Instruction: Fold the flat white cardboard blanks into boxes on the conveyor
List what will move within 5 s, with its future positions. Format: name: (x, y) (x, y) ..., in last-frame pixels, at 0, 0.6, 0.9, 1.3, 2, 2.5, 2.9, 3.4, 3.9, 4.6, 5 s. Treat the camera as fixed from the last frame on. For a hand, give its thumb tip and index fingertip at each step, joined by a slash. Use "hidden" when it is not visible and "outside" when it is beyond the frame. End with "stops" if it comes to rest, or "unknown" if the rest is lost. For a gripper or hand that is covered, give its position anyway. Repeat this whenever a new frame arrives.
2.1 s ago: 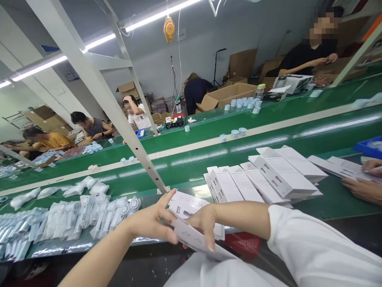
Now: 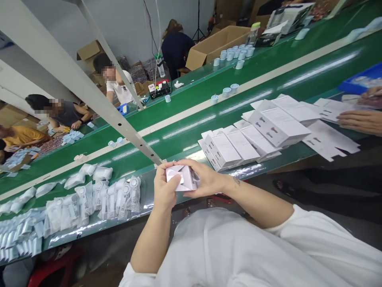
white cardboard box: (181, 178) (212, 159) (222, 134) (269, 134) stops
white cardboard box: (208, 182) (208, 182) (208, 182) (208, 182) (194, 180) (187, 183) (182, 193) (178, 187) (185, 193) (170, 185) (167, 179)
left hand: (181, 174)/(172, 165) (212, 183)/(197, 144) (217, 142)/(237, 127) (254, 133)/(282, 127) (179, 181)/(173, 175) (171, 169)/(166, 168) (167, 186)/(166, 187) (149, 188)/(140, 169) (174, 187)/(170, 170) (162, 178)/(153, 166) (159, 186)/(155, 176)
right hand: (186, 195)/(176, 164) (211, 183)/(221, 140) (255, 153)/(263, 141) (299, 139)/(305, 143) (183, 163)/(183, 160) (185, 180)/(186, 176) (183, 197)/(182, 189) (189, 197)/(169, 177) (198, 202)/(169, 186) (175, 197)/(163, 186) (172, 195)/(159, 175)

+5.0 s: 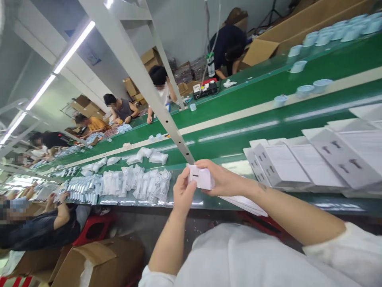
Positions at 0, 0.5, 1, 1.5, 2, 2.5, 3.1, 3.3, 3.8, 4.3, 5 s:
white cardboard box: (201, 177) (204, 184) (218, 182) (255, 174) (330, 155) (326, 154) stops
white cardboard box: (246, 205) (246, 205) (246, 205) (246, 205) (246, 205) (230, 189) (222, 186) (222, 185) (196, 189) (199, 177) (202, 177)
left hand: (193, 180)/(189, 171) (205, 184)/(195, 173) (220, 181)/(210, 167) (250, 192)/(249, 153) (324, 151)/outside (213, 187)/(208, 179) (205, 170)/(200, 168) (195, 176)/(191, 176) (174, 182)/(177, 168) (189, 168)/(185, 160) (191, 170)/(189, 164)
right hand: (204, 194)/(195, 171) (212, 199)/(196, 171) (227, 199)/(211, 168) (258, 197)/(272, 150) (334, 186)/(319, 191) (224, 174)/(226, 170) (217, 185)/(222, 179) (210, 186)/(216, 184) (199, 201)/(187, 173) (201, 194)/(193, 165) (202, 190)/(197, 160)

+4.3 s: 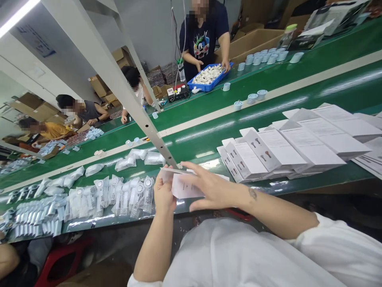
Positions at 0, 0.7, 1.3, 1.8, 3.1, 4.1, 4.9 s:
white cardboard box: (185, 184) (188, 183) (205, 187) (228, 181) (257, 152) stops
white cardboard box: hidden hidden hidden hidden (207, 188) (210, 195) (195, 176)
left hand: (174, 175)/(168, 166) (176, 177)/(173, 171) (208, 189)/(197, 176) (231, 201)/(223, 162) (190, 181)/(185, 175) (194, 194)/(193, 199) (183, 170)/(185, 163)
right hand: (190, 202)/(179, 173) (190, 198)/(182, 167) (209, 206)/(200, 172) (235, 208)/(247, 165) (206, 184)/(203, 174) (213, 214)/(187, 183) (200, 194)/(192, 175)

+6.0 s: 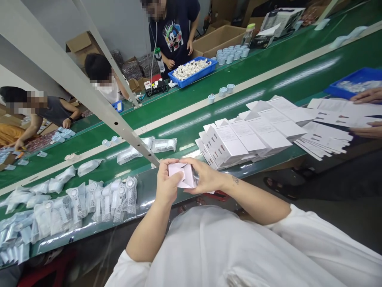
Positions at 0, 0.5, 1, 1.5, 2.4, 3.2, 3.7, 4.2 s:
white cardboard box: (181, 175) (210, 151) (206, 147) (184, 131) (189, 112) (191, 107) (195, 107) (210, 101)
bagged handheld fan: (164, 145) (164, 145) (164, 145) (164, 145) (184, 96) (197, 93) (197, 93) (200, 83)
bagged handheld fan: hidden (150, 139) (150, 139) (150, 139) (150, 139) (150, 139) (150, 139) (161, 137)
left hand: (184, 173)/(175, 163) (169, 151)/(178, 149) (186, 142)/(183, 144) (190, 148)/(187, 147) (176, 117)/(176, 113) (191, 115)/(193, 112) (192, 120)/(193, 114) (163, 129)/(159, 129)
right hand: (186, 190)/(179, 162) (197, 178)/(208, 145) (200, 174)/(216, 151) (183, 128)/(179, 129) (184, 113)/(184, 111) (190, 110)/(190, 110) (195, 108)/(196, 106) (216, 127)/(215, 122)

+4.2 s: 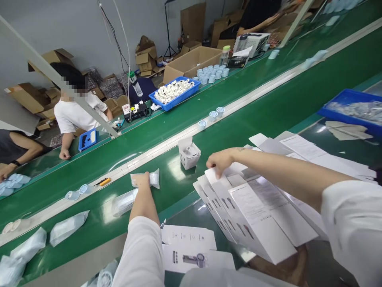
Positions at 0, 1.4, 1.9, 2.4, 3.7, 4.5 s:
white cardboard box: (222, 182) (163, 171) (187, 160) stops
white cardboard box: hidden hidden (207, 187) (206, 186) (172, 220) (173, 207)
bagged handheld fan: (146, 179) (157, 166) (160, 169) (160, 169) hidden hidden
bagged handheld fan: (124, 203) (124, 203) (143, 191) (142, 191) (169, 259) (176, 217)
left hand: (148, 169)/(143, 169) (161, 173)/(158, 163) (139, 186)/(137, 188) (141, 182)/(131, 182) (180, 257)/(175, 247) (163, 221)/(174, 208)
right hand: (221, 182)/(217, 173) (153, 162)/(155, 159) unknown

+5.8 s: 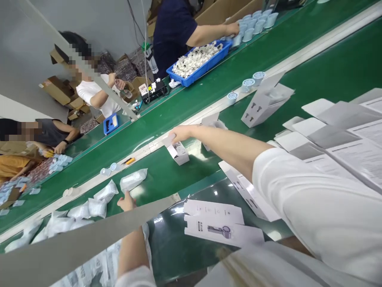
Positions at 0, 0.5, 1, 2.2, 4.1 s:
white cardboard box: (177, 150) (185, 145) stops
white cardboard box: (239, 185) (243, 180) (211, 177) (222, 202) (176, 151)
bagged handheld fan: (134, 180) (131, 210) (126, 274) (207, 191) hidden
right hand: (172, 146)/(168, 140) (229, 178)/(228, 166) (210, 192)/(210, 187) (217, 217)/(209, 190) (281, 176)/(280, 165)

